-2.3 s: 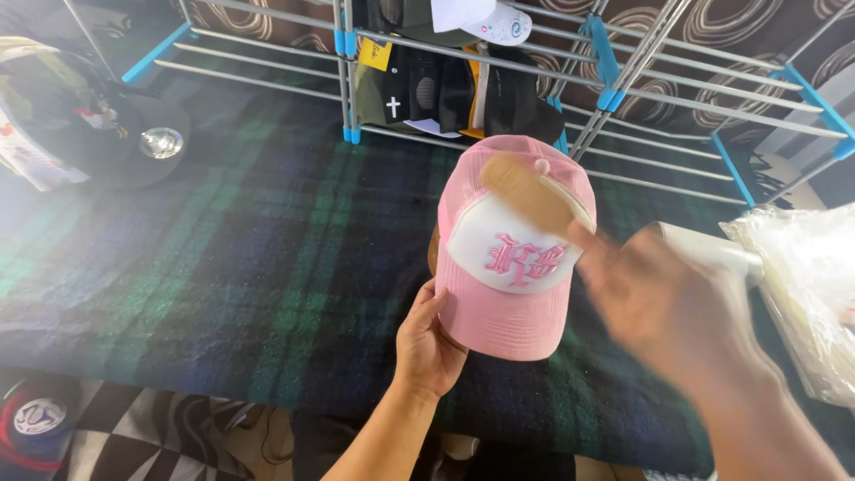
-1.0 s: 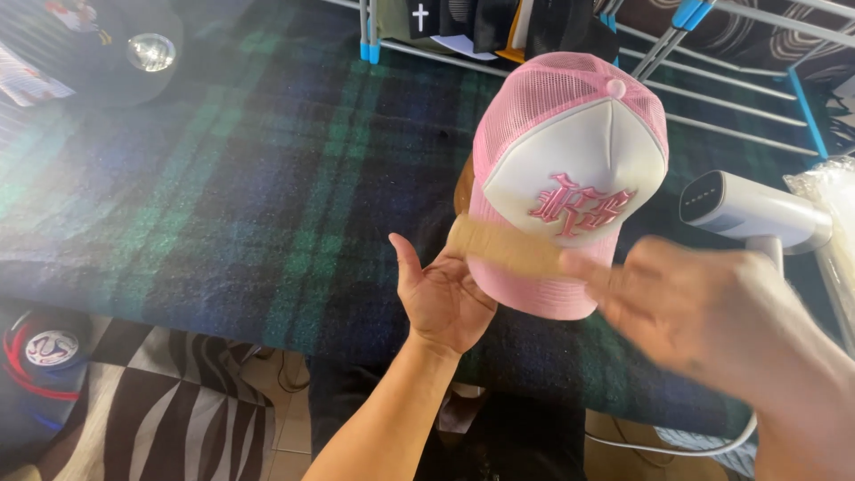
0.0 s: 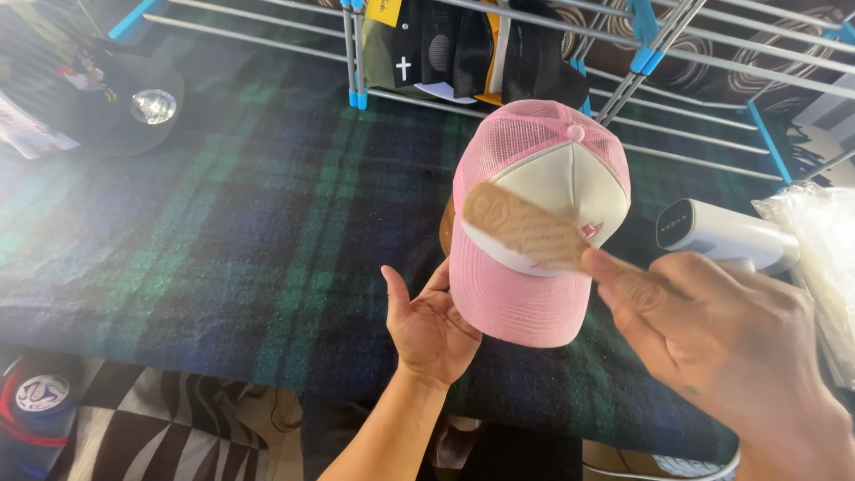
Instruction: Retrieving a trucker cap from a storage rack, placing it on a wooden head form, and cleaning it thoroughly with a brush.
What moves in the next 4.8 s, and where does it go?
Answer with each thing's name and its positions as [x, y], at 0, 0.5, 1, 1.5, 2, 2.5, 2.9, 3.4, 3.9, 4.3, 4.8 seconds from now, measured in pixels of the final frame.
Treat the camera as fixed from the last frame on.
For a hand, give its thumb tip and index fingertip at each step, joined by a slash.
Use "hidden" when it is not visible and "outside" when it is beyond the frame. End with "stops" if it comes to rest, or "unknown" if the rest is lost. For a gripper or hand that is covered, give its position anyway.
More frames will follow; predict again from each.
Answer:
wooden bristle brush: [532, 230] [490, 281] [610, 142] [587, 248] [679, 218] [653, 235] [625, 280] [655, 259] [643, 251] [645, 235] [606, 224]
left hand: [382, 267]/[471, 247] [383, 269]/[466, 263] [383, 263]/[465, 249] [396, 256]/[461, 247] [461, 181]/[444, 149] [457, 176]/[456, 154] [454, 173]/[449, 165] [451, 174]/[448, 170] [451, 173]/[451, 171] [452, 176]/[449, 171] [458, 179]/[456, 155]
right hand: [620, 279]/[594, 249] [564, 332]/[528, 302] [668, 224]/[668, 180] [645, 300]/[635, 260] [693, 301]/[707, 260] [650, 307]/[667, 275] [630, 348]/[663, 314] [686, 300]/[702, 270] [664, 293]/[675, 271] [640, 301]/[663, 271] [607, 297]/[612, 269]

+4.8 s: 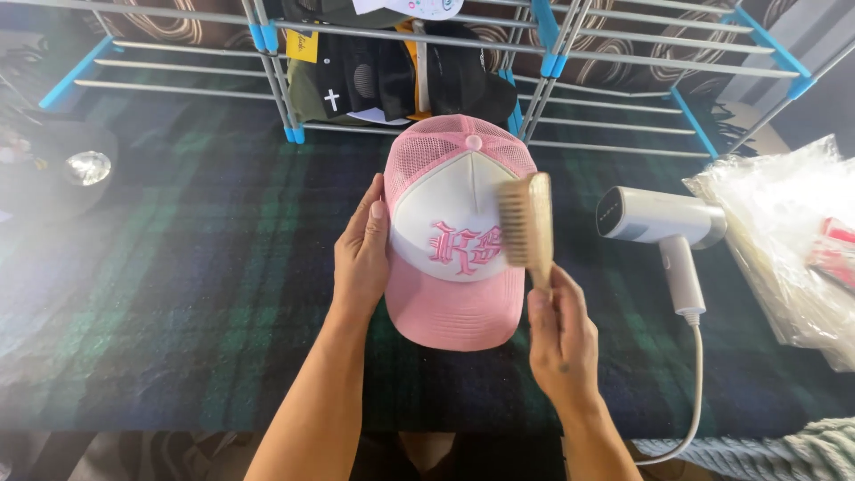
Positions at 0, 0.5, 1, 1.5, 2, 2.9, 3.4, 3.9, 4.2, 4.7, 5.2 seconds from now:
wooden bristle brush: [530, 227] [570, 202] [580, 192] [572, 188] [529, 171] [410, 340] [437, 331] [439, 381] [432, 380] [430, 383] [415, 386]
left hand: [379, 204]/[381, 181] [380, 204]/[382, 185] [379, 205]/[379, 182] [382, 201]/[381, 180] [386, 295]/[381, 272] [310, 319]/[411, 284] [309, 322]/[399, 285] stops
right hand: [539, 298]/[544, 269] [586, 259]/[592, 240] [591, 255]/[603, 230] [579, 262]/[593, 235] [572, 243]/[581, 192] [474, 368]/[450, 323] [516, 338]/[504, 333] [513, 388]/[476, 363] [507, 387]/[473, 355] [496, 389]/[467, 365] [481, 395]/[459, 367]

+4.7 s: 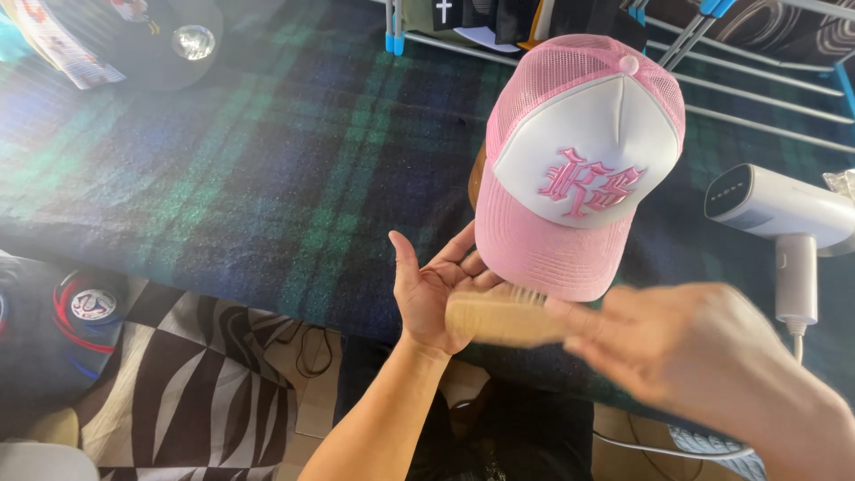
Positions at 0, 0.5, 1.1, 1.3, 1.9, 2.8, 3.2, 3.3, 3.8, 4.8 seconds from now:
wooden bristle brush: [512, 317] [493, 318] [560, 283] [581, 280] [601, 311] [625, 284] [584, 305] [524, 345] [529, 327] [503, 343]
left hand: [391, 233]/[486, 220] [389, 235]/[486, 224] [396, 231]/[484, 221] [403, 230]/[484, 218] [481, 252]/[486, 218] [484, 251]/[489, 217] [483, 250]/[488, 217] [481, 250]/[484, 218] [483, 251]/[487, 216] [482, 252]/[478, 240]
right hand: [584, 339]/[557, 309] [563, 341]/[543, 310] [624, 327]/[615, 284] [640, 329]/[635, 286] [643, 373]/[646, 334] [636, 351]/[659, 322] [597, 367]/[618, 340] [565, 388]/[579, 354] [566, 374]/[583, 346] [546, 381]/[557, 349]

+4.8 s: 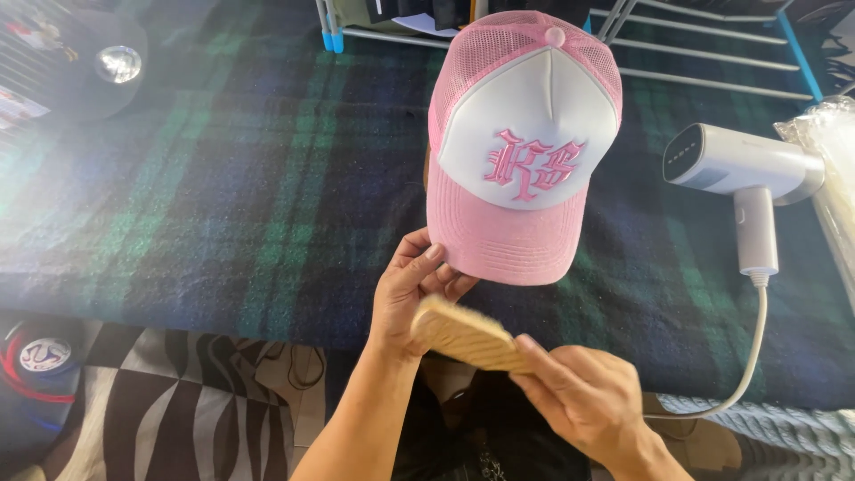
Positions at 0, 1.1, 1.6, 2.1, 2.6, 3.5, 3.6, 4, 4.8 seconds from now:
wooden bristle brush: [472, 338] [604, 293] [655, 264] [647, 280] [606, 260] [528, 275] [490, 299] [439, 266] [450, 300]
left hand: [441, 248]/[437, 236] [436, 245]/[436, 238] [436, 245]/[436, 239] [428, 246]/[431, 237] [435, 246]/[438, 232] [406, 233]/[443, 233] [377, 231]/[442, 229] [344, 244]/[447, 225] [358, 235]/[437, 216]
right hand: [519, 370]/[524, 337] [621, 341]/[647, 315] [676, 316]/[698, 292] [678, 320]/[687, 292] [637, 316]/[646, 286] [580, 327]/[580, 280] [558, 343]/[549, 292] [513, 288]/[489, 264] [540, 321]/[508, 297]

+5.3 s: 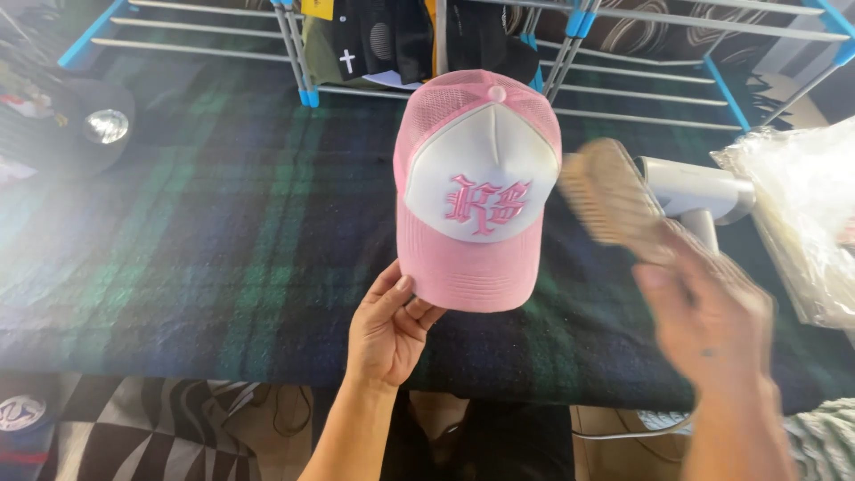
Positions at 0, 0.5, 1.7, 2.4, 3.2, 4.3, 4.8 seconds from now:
wooden bristle brush: [616, 200] [518, 158] [596, 174] [546, 74] hidden [576, 116] [626, 129]
left hand: [409, 279]/[415, 258] [409, 279]/[414, 259] [406, 278]/[411, 261] [406, 279]/[406, 259] [406, 279]/[409, 259] [408, 272]/[411, 246] [378, 245]/[386, 224]
right hand: [651, 272]/[663, 234] [570, 226]/[567, 185] [615, 223]/[610, 206] [602, 105]/[581, 93] [556, 155]/[540, 163] [612, 160]/[592, 141] [646, 186]/[630, 163]

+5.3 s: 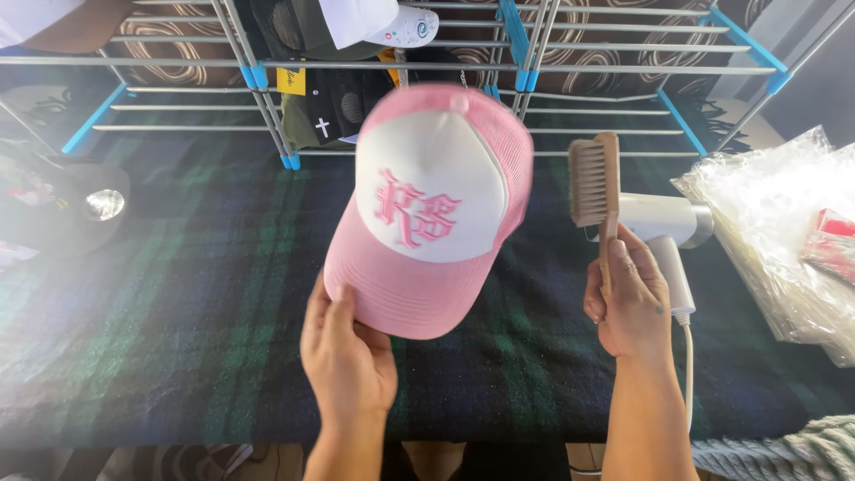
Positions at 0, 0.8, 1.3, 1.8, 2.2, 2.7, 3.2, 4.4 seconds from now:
pink and white trucker cap: [427, 210] [419, 205] [417, 204] [419, 205] [420, 206] [416, 207] [416, 207] [410, 212]
wooden bristle brush: [597, 186] [561, 203] [453, 249] [418, 316] [415, 305] [470, 160] [462, 259] [501, 197]
left hand: [343, 288]/[340, 257] [312, 209]/[315, 197] [315, 237]/[289, 219] [313, 238]/[294, 219] [314, 239]/[295, 219] [312, 238]/[299, 219] [311, 238]/[298, 220] [306, 245]/[296, 226]
right hand: [618, 241]/[606, 211] [593, 266]/[598, 239] [510, 295]/[498, 266] [471, 325]/[472, 319] [473, 313]/[468, 309] [527, 205]/[519, 169] [514, 282]/[511, 264] [532, 252]/[526, 229]

